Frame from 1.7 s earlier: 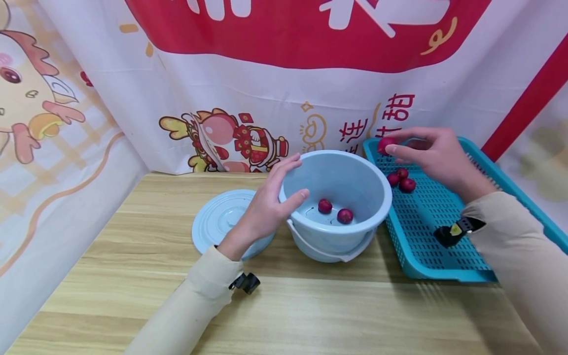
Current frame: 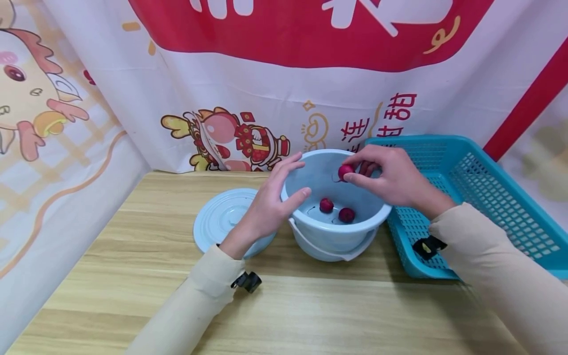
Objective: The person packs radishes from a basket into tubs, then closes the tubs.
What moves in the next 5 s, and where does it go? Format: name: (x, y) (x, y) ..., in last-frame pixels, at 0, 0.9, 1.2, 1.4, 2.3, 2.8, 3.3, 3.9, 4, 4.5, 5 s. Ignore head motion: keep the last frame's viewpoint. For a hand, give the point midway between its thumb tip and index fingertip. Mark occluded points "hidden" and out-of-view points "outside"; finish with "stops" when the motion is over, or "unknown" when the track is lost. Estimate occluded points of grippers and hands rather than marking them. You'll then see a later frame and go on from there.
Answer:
right hand: (340, 173) (343, 172) (344, 168) (350, 161) (414, 142) (414, 146) (409, 157) (403, 176) (403, 178) (401, 185) (399, 180)

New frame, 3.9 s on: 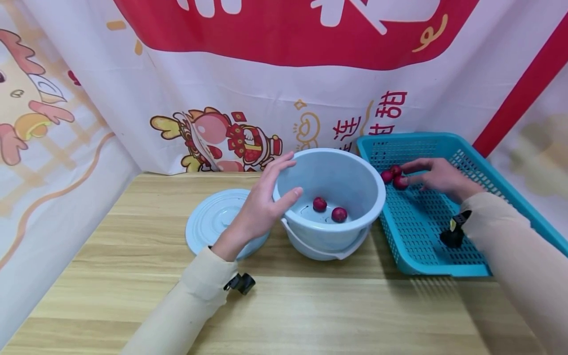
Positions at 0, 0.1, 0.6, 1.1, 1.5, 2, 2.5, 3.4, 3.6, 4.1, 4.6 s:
small red radish: (401, 182) (400, 183) (401, 184) (399, 179) (397, 170) (396, 160) (394, 155) (366, 148) (352, 152) (339, 162) (337, 165)
right hand: (395, 174) (395, 176) (393, 183) (391, 177) (389, 168) (390, 158) (388, 152) (361, 144) (349, 149) (334, 162) (333, 165)

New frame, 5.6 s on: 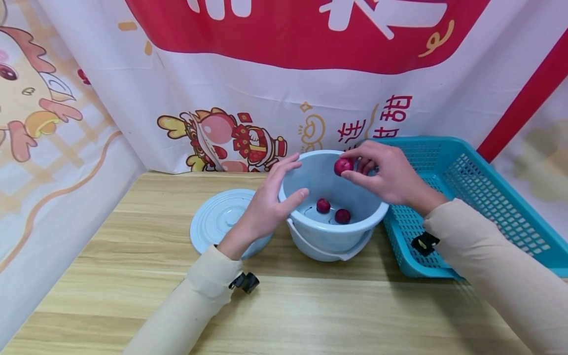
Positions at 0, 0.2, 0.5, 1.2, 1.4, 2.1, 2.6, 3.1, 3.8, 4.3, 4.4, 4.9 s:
right hand: (338, 167) (338, 167) (339, 168) (340, 170) (341, 169) (377, 147) (395, 144) (383, 173) (382, 193) (383, 195) (383, 193) (382, 174)

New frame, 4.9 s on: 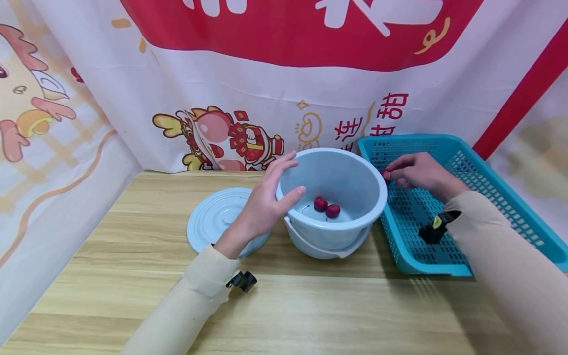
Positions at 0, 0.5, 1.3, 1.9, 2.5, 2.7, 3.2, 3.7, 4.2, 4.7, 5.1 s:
small red radish: (388, 175) (388, 156) (388, 150) (378, 152) (373, 153) (371, 155) (369, 158) (362, 163) (351, 171) (350, 171) hidden
right hand: (379, 172) (382, 153) (382, 147) (374, 149) (370, 151) (369, 152) (366, 154) (361, 158) (349, 166) stops

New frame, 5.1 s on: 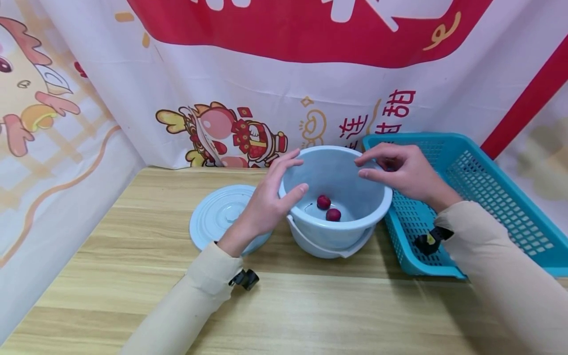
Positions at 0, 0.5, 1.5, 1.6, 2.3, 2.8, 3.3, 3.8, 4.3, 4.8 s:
right hand: (354, 167) (363, 158) (389, 141) (391, 141) (395, 141) (388, 148) (387, 154) (386, 169) (384, 183) (386, 189)

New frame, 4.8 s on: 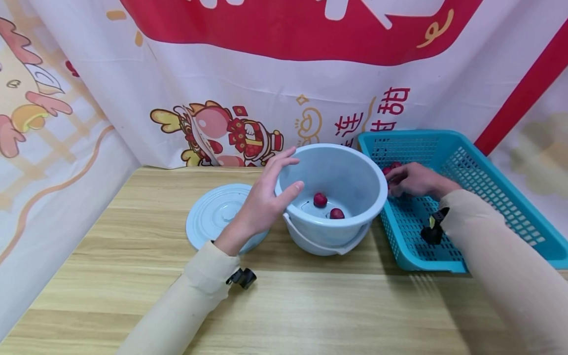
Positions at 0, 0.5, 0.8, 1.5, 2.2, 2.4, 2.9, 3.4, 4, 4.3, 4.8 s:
small red radish: hidden hidden (388, 178) (388, 164) (388, 153) (387, 153) (385, 153) (383, 155) (382, 156) (382, 159) (383, 152)
right hand: (382, 187) (381, 184) (380, 177) (380, 161) (380, 151) (380, 151) (379, 151) (377, 153) (376, 153) (375, 155) (378, 149)

